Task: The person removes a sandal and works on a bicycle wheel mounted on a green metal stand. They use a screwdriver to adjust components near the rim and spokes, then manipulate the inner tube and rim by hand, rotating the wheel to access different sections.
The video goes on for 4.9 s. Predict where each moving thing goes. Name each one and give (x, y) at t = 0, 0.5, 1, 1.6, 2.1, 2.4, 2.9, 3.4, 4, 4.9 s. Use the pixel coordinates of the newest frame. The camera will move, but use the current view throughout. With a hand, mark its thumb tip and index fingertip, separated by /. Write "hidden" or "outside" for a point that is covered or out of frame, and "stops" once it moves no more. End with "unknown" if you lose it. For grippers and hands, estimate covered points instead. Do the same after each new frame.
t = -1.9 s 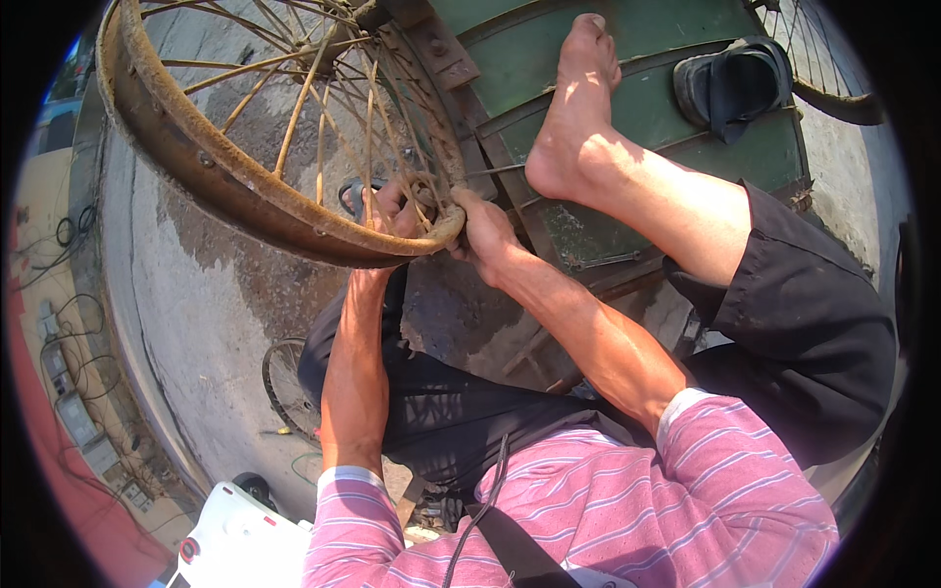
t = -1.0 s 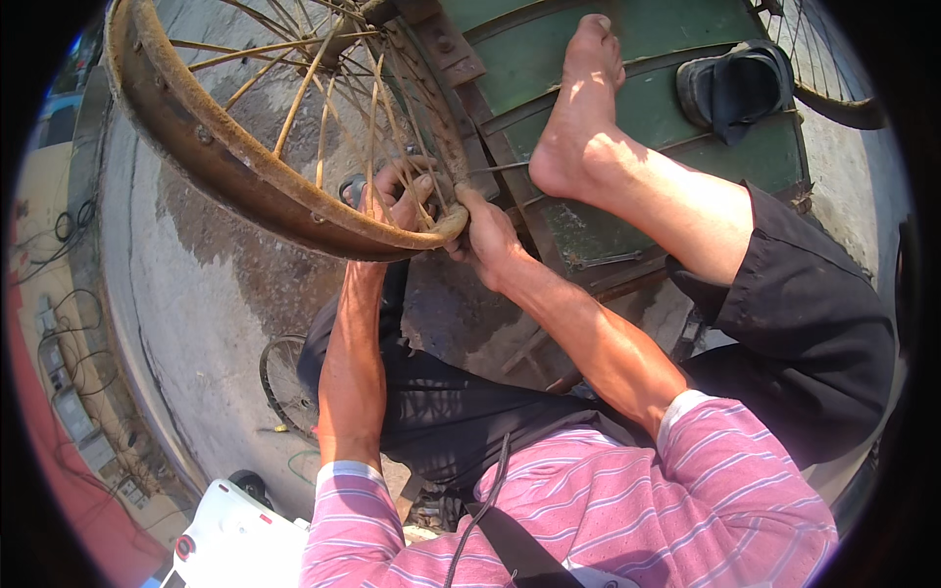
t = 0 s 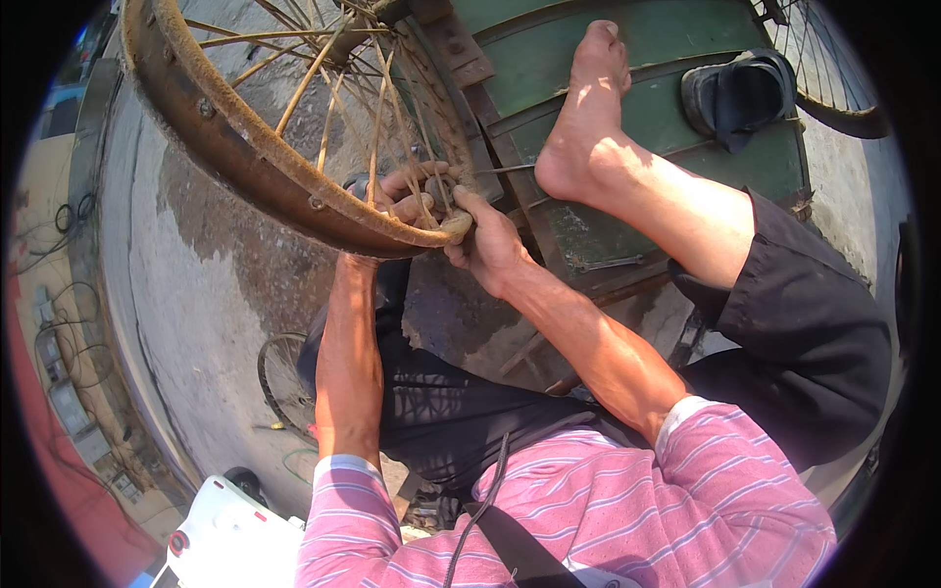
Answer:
left hand: (433, 191)/(445, 168) (433, 186)/(439, 169) (451, 191)/(442, 169) (424, 175)/(443, 170) (382, 188)/(441, 170) (367, 188)/(438, 177) (432, 190)/(434, 193) (435, 189)/(435, 195) (432, 205)/(419, 206) (426, 202)/(429, 175)

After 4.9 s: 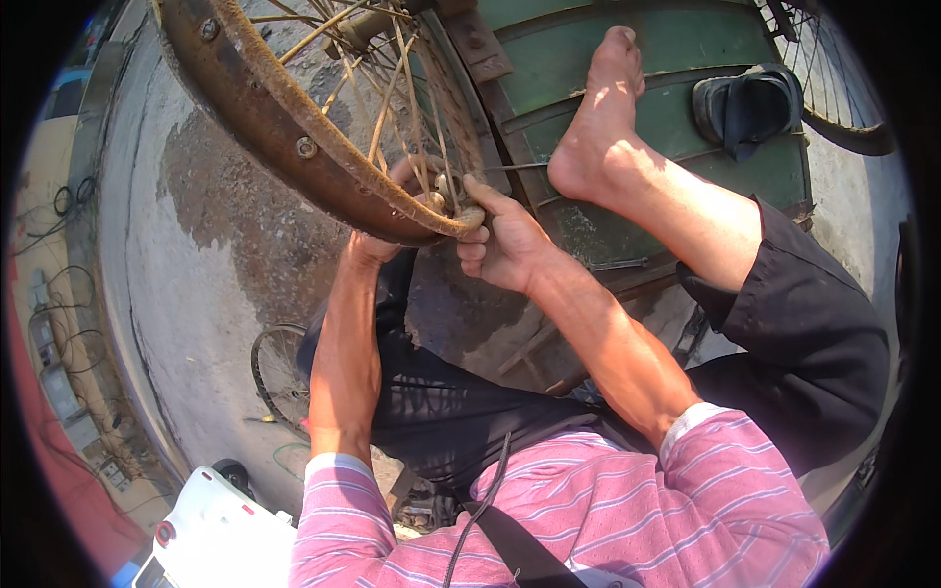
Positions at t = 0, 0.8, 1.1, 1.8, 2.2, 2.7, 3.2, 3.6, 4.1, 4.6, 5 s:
left hand: (436, 195)/(440, 169) (447, 193)/(457, 173) (446, 186)/(446, 187) (428, 184)/(437, 196) (410, 172)/(417, 183) (442, 180)/(445, 168) (439, 186)/(444, 170) (444, 186)/(449, 169) (457, 188)/(451, 177) (455, 182)/(461, 172) (451, 167)/(451, 171)

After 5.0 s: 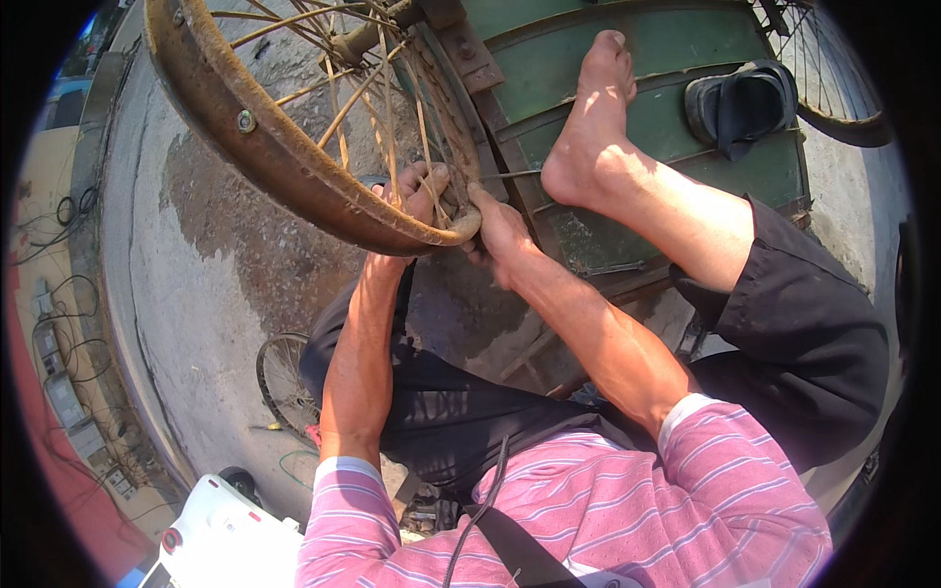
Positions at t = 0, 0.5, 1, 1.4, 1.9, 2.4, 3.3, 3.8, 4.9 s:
rusty spoked wheel rim: (324, 109) (326, 109) (325, 107) (321, 108) (331, 118) (409, 19) (401, 17) (396, 34) (368, 49)
left hand: (448, 175)/(448, 179) (467, 193)/(453, 180) (460, 197)/(454, 185) (457, 200)/(443, 177) (442, 207)/(451, 185) (488, 174)/(469, 165) (474, 183)/(463, 169) (469, 186)/(461, 169) (453, 200)/(460, 193)
right hand: (473, 186)/(457, 217) (473, 185)/(464, 216) (470, 185)/(461, 220) (472, 187)/(460, 218) (467, 187)/(460, 216) (486, 185)/(481, 203) (487, 187)/(489, 208) (489, 184)/(478, 201) (475, 192)/(466, 215)

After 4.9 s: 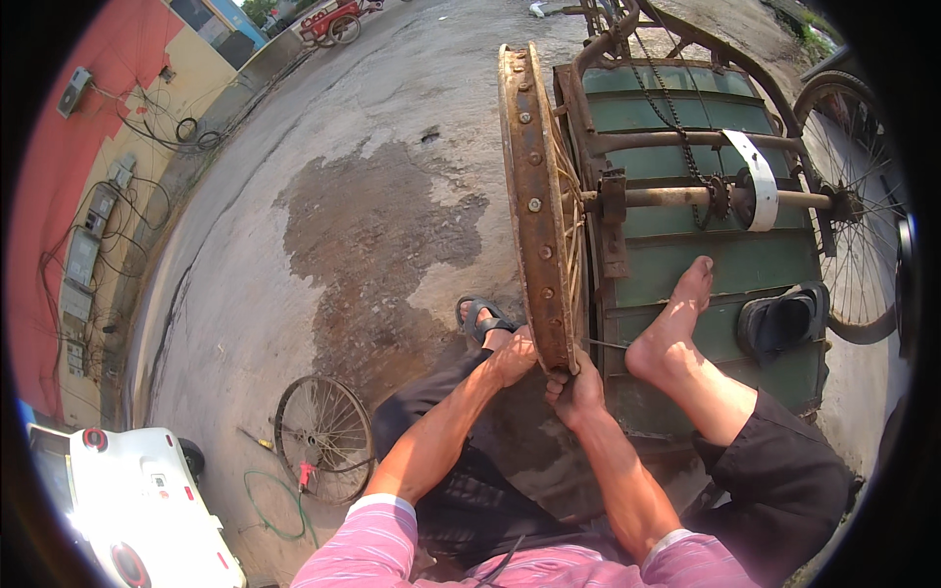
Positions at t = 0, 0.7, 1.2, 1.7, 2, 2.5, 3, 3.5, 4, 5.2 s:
rusty spoked wheel rim: (547, 209) (544, 208) (538, 220) (523, 235) (517, 231) (510, 231) (509, 232) (507, 232) (502, 228) (496, 229)
left hand: (560, 346)/(564, 343) (577, 341)/(562, 326) (560, 342)/(569, 319) (560, 343)/(560, 328) (570, 343)/(559, 334) (569, 343)/(559, 329) (564, 334)/(555, 320) (557, 332)/(561, 333) (545, 332)/(548, 331) (546, 327)/(546, 330)

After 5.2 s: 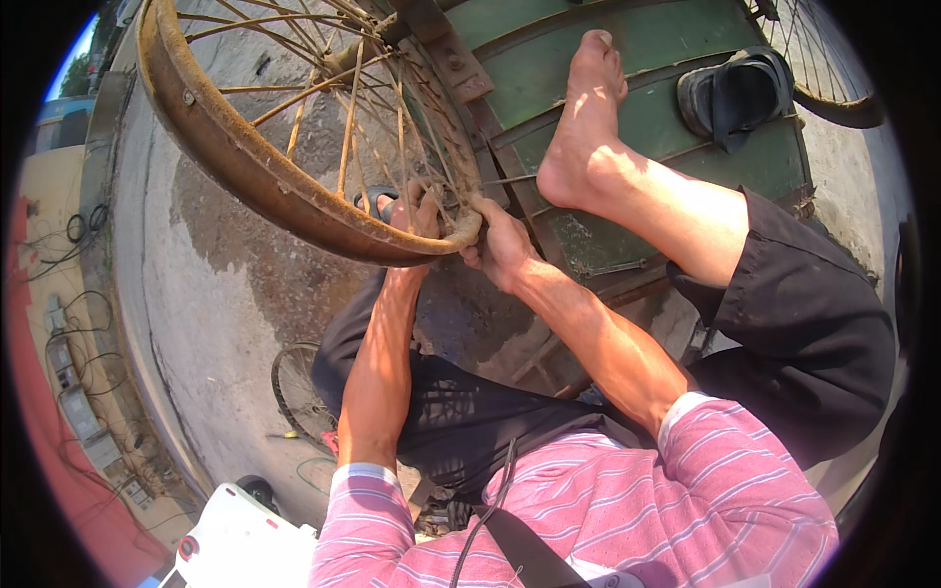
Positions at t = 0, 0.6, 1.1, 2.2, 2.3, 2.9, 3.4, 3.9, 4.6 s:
left hand: (435, 190)/(440, 192) (436, 187)/(444, 187) (434, 198)/(445, 183) (437, 200)/(441, 197) (436, 198)/(440, 195) (443, 211)/(450, 180) (454, 199)/(451, 196) (452, 209)/(453, 184) (441, 202)/(444, 195)

